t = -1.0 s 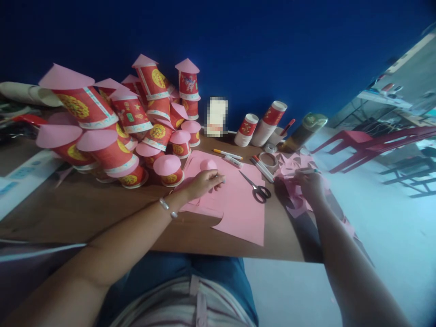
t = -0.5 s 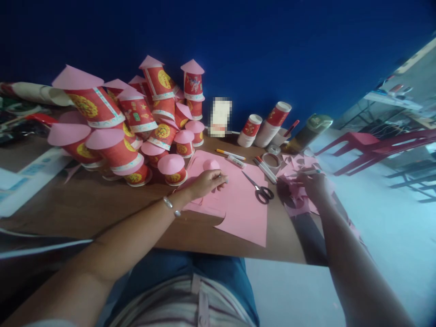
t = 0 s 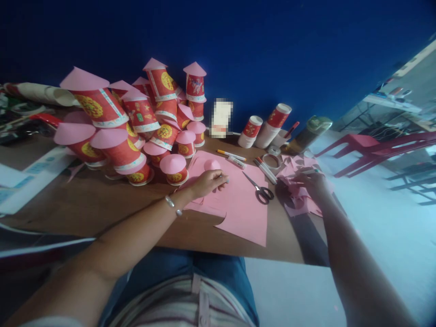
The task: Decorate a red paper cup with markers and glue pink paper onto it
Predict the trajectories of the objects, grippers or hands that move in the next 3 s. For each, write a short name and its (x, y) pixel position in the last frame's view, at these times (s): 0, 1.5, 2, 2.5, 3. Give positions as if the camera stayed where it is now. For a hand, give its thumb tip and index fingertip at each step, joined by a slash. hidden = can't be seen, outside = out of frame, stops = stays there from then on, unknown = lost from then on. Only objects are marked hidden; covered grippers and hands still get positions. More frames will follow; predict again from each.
white marker pen: (310, 174) (251, 178) (242, 175) (234, 180) (263, 165)
left hand: (233, 179)/(224, 184) (234, 177)/(231, 178) (230, 174)/(226, 173) (229, 176)/(225, 176) (226, 179)/(224, 179)
right hand: (294, 171)/(298, 174) (242, 176)/(242, 179) (243, 177)/(243, 176) (237, 184)/(234, 184) (258, 172)/(256, 173)

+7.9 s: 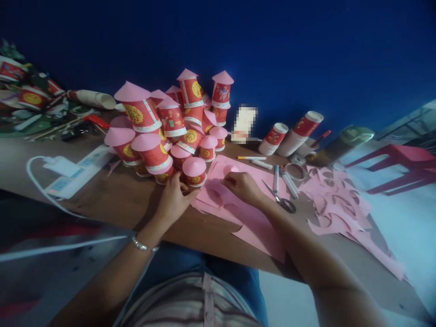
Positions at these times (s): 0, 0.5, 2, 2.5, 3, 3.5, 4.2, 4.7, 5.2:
red cup lantern with pink roof: (195, 173) (192, 176) hidden (138, 180) stops
right hand: (222, 181)/(224, 186) (222, 185)/(224, 191) (221, 186)/(219, 191) (221, 185)/(220, 190) (248, 180)/(250, 186) (252, 177)/(251, 183) (256, 178)/(252, 180) (279, 130)/(280, 119) (277, 121)/(280, 119)

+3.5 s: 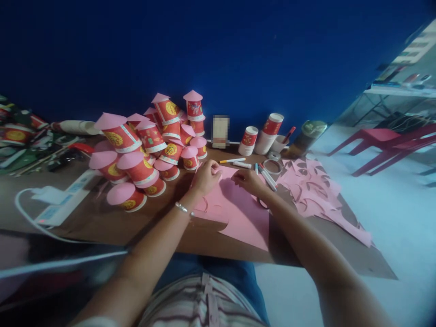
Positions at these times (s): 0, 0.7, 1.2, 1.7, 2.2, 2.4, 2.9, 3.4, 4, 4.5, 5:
small pink paper cone: (216, 170) (216, 176) (214, 174) (212, 172) (209, 171) (205, 173) stops
red paper cup: hidden hidden hidden hidden (248, 133) (234, 140) (219, 169) (218, 164) (217, 158) (219, 154) (218, 166)
red paper cup: (249, 139) (249, 139) (249, 138) (251, 132) (253, 122) (241, 133) (228, 163) (231, 157) (253, 126) (247, 140) (248, 140)
left hand: (219, 172)/(217, 170) (215, 182)/(215, 172) (213, 175)/(214, 165) (212, 173)/(215, 167) (213, 172)/(213, 164) (219, 173)/(209, 156) (224, 177)/(218, 164) (214, 170)/(213, 175) (210, 165)/(209, 169) (210, 166)/(210, 169) (225, 178)/(211, 163)
right hand: (234, 177)/(233, 183) (238, 179)/(235, 181) (251, 132)/(251, 123) (248, 125)/(251, 123) (253, 113)/(255, 110) (239, 129)/(240, 124) (225, 156)/(228, 154) (227, 154)/(231, 152) (256, 119)/(256, 115) (238, 143)/(239, 132) (222, 172)/(226, 154)

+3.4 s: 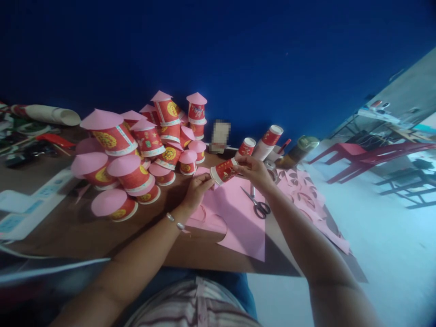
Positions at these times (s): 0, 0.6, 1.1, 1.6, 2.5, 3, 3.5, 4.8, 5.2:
white marker pen: (252, 192) (252, 192) (252, 192) (252, 192) (252, 192) (253, 182) (258, 181) (225, 195) (220, 191)
light blue marker cap: (253, 175) (253, 175) (253, 175) (253, 175) (253, 175) (251, 174) (253, 172) (218, 185) (215, 180)
red paper cup: (219, 174) (219, 167) (221, 164) (220, 176) (222, 188) (220, 186) (228, 204) (206, 214) (203, 210)
red paper cup: (231, 166) (252, 136) (246, 149) stops
left hand: (216, 179)/(213, 184) (212, 175)/(209, 178) (213, 175)/(210, 178) (226, 189)/(212, 171) (230, 200)/(220, 185) (229, 196)/(219, 182) (233, 219)/(234, 202) (211, 229)/(212, 209) (209, 225)/(210, 208)
right hand: (231, 165)/(232, 161) (258, 130)/(258, 126) (240, 153)/(240, 141) (225, 184)/(228, 163) (254, 187)/(252, 184) (255, 186)/(256, 173) (258, 185)/(256, 178) (231, 191)/(229, 189) (223, 189)/(222, 185)

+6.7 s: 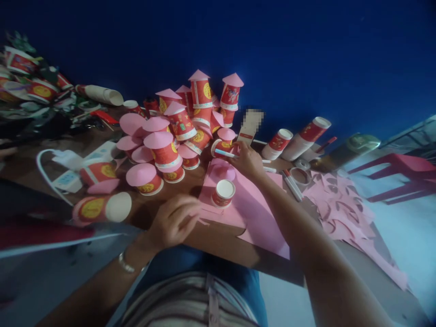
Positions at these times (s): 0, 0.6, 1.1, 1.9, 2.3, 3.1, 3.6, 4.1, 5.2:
white marker pen: (228, 154) (236, 154) (261, 161) (258, 170) (256, 172) (253, 172) (257, 171) (257, 171) (253, 175)
light blue marker cap: (219, 152) (229, 148) (259, 152) (256, 163) (253, 164) (250, 166) (254, 163) (255, 164) (247, 171)
red cup lantern with pink roof: (223, 150) (224, 156) (231, 160) (236, 157) (179, 66) (174, 80) (182, 83) stops
left hand: (194, 212)/(202, 206) (206, 206)/(214, 204) (226, 154)/(236, 156) (237, 162)/(233, 145) (188, 82)/(167, 52) (179, 85)/(156, 62) (203, 95)/(196, 65) (241, 163)/(242, 160) (250, 169)/(245, 167)
right hand: (222, 155)/(233, 144) (234, 153)/(235, 153) (260, 163)/(259, 160) (257, 171)/(256, 168) (255, 172)/(254, 171) (252, 174)/(251, 174) (255, 172)/(254, 174) (257, 170)/(254, 173) (251, 175)/(248, 171)

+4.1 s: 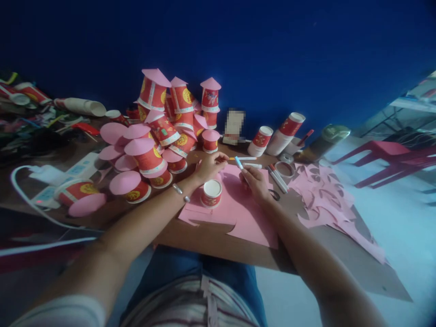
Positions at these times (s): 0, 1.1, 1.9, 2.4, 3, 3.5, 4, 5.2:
white marker pen: (242, 169) (238, 173) (242, 170) (247, 165) (247, 169) (248, 169) (274, 157) (259, 182)
light blue marker cap: (238, 162) (232, 170) (226, 167) (222, 162) (218, 155) (212, 154) stops
red paper cup: (211, 193) (211, 193) (211, 193) (211, 193) (211, 193) (217, 183) (228, 159) hidden
left hand: (226, 162)/(227, 160) (234, 167)/(231, 167) (229, 164)/(221, 172) (224, 162)/(222, 162) (220, 156)/(223, 158) (223, 188)/(222, 171) (230, 147)/(232, 155) unknown
right hand: (241, 168)/(240, 171) (236, 173)/(234, 170) (245, 168)/(239, 167) (256, 163)/(252, 163) (248, 165)/(246, 169) (251, 164)/(245, 166) (268, 150)/(266, 154) (243, 181)/(237, 177)

